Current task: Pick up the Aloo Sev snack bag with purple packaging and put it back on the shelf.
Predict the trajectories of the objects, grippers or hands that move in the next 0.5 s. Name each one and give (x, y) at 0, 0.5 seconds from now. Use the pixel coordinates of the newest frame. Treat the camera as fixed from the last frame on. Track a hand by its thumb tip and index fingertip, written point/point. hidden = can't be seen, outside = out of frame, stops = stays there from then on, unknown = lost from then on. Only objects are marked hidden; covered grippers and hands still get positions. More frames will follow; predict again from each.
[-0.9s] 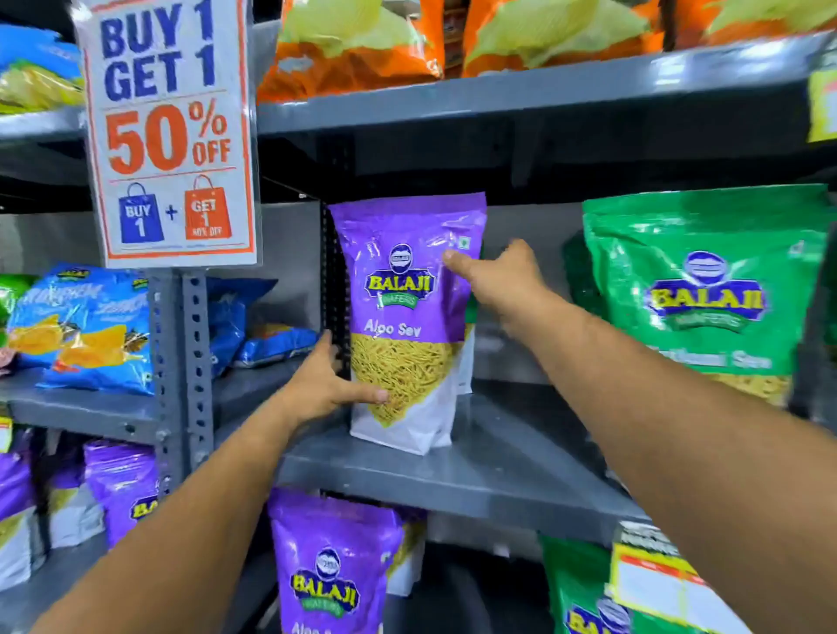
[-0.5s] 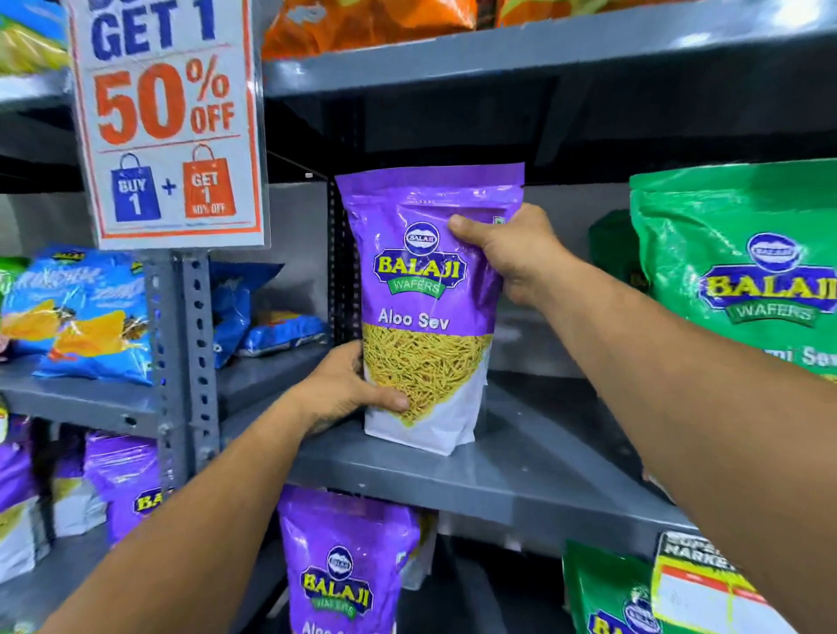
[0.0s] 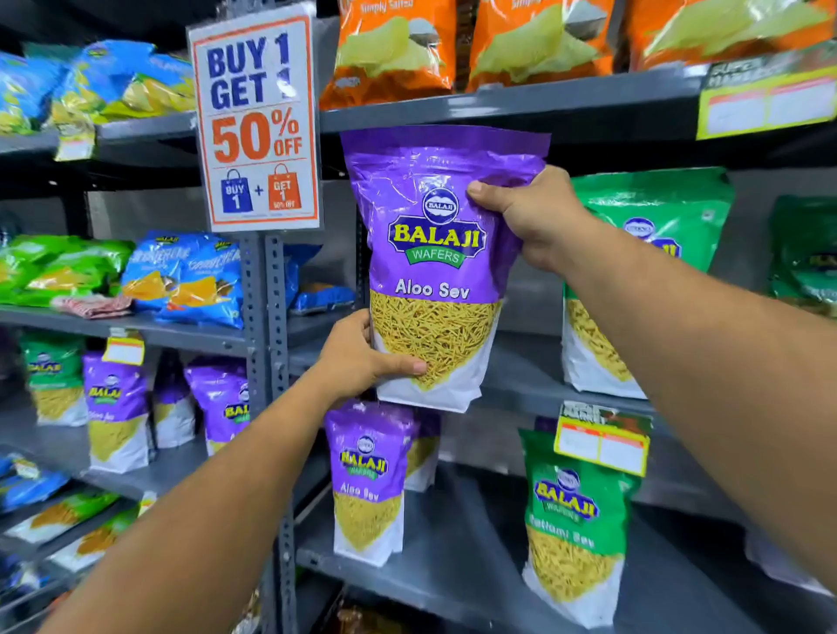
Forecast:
purple Balaji Aloo Sev bag: (441, 268) (453, 427)
left hand: (423, 382)/(407, 334) (445, 553)/(414, 489)
right hand: (464, 201)/(472, 188) (492, 347)/(509, 334)

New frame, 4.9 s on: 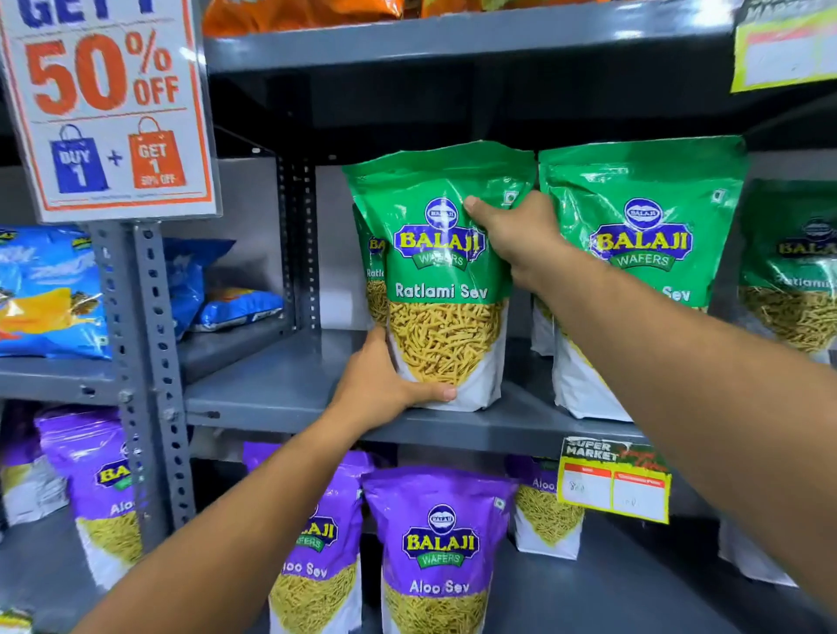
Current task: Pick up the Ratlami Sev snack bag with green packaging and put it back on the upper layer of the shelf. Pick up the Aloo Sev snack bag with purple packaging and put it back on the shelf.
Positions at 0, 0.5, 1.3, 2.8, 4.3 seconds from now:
purple Balaji Aloo Sev bag: (439, 562) (439, 562) (439, 562) (440, 558) (586, 572)
green Balaji Ratlami Sev bag: (443, 278) (446, 278) (368, 275) (374, 344) (374, 344)
left hand: (459, 393)/(407, 336) (423, 390)/(413, 347) (342, 384)/(347, 341) outside/(387, 611) outside/(538, 624)
right hand: (462, 197)/(492, 205) (476, 391)/(483, 363) (391, 385)/(415, 350) (475, 540)/(487, 508) (625, 565)/(628, 531)

